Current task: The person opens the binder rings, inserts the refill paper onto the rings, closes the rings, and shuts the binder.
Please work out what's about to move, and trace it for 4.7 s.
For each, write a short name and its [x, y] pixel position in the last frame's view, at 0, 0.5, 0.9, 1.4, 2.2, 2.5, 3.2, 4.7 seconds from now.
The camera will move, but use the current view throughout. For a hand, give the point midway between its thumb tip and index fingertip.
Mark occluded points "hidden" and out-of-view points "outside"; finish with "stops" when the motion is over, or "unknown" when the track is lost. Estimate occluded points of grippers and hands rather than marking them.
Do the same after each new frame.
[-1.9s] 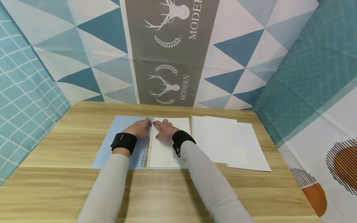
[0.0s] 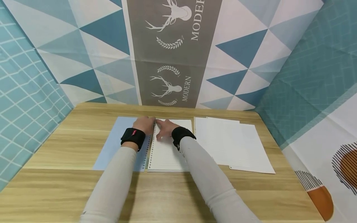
left hand: [150, 125] [150, 124] [149, 124] [150, 124] [150, 124] [149, 124] [148, 131] [149, 134]
right hand: [152, 129] [151, 129] [151, 129] [151, 130] [151, 130] [151, 131] [151, 145] [157, 162]

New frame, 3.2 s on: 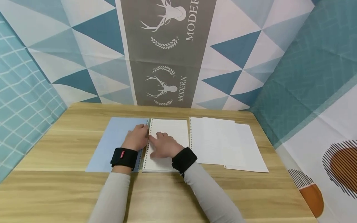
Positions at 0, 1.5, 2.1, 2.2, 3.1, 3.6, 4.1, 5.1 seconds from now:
left hand: [143, 131] [145, 135] [146, 134] [146, 135] [158, 142] [159, 148] stops
right hand: [146, 146] [152, 162] [152, 163] [152, 163] [159, 164] [169, 162] stops

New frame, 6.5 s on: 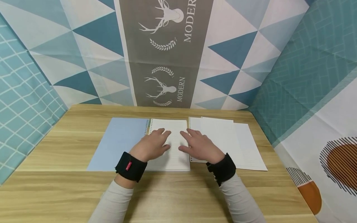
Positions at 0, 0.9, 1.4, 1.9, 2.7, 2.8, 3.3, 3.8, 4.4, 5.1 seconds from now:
left hand: [167, 141] [181, 141] [189, 146] [197, 153] [203, 163] [204, 164] [207, 170] [208, 177] [211, 186] [210, 188]
right hand: [177, 141] [197, 126] [209, 122] [220, 121] [231, 123] [233, 123] [239, 124] [244, 126] [251, 137] [249, 148]

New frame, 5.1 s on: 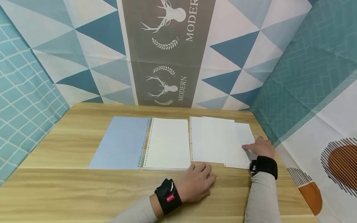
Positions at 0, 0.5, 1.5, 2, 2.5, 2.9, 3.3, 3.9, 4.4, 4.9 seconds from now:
white punched refill sheet: [240, 144] [241, 145] [244, 144] [245, 142] [247, 140] [247, 139] [246, 137] [243, 133] [241, 131] [241, 130]
left hand: [210, 187] [210, 187] [210, 188] [214, 188] [215, 185] [214, 182] [212, 180] [211, 173] [207, 166] [204, 158]
right hand: [250, 147] [252, 147] [264, 143] [265, 141] [267, 138] [268, 135] [267, 133] [263, 128] [261, 126] [261, 125]

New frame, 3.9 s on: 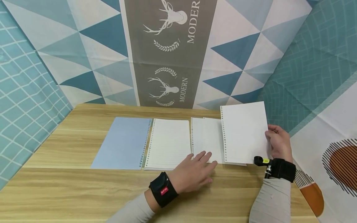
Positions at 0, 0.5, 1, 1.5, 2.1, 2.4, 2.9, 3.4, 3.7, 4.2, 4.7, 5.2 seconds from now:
white punched refill sheet: [244, 134] [242, 132] [242, 131] [239, 129] [238, 128] [237, 128] [235, 128] [233, 127] [232, 126] [231, 125] [230, 124] [229, 123]
left hand: [212, 174] [208, 166] [205, 159] [200, 152] [195, 146] unknown
right hand: [265, 128] [262, 127] [262, 126] [260, 125] [258, 123] [258, 123] [257, 122] [255, 121] [254, 120] [253, 119] [252, 117] [251, 117]

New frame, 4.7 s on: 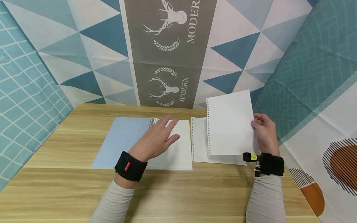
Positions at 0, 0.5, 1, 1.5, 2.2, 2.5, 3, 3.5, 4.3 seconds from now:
white punched refill sheet: [230, 124] [229, 122] [227, 122] [225, 121] [223, 120] [221, 120] [219, 120] [218, 120] [215, 119]
left hand: [175, 128] [172, 126] [171, 125] [167, 123] [163, 121] [161, 120] [159, 118] [158, 118] [156, 117]
right hand: [252, 117] [251, 117] [249, 115] [247, 115] [244, 114] [242, 114] [240, 113] [239, 113] [233, 112]

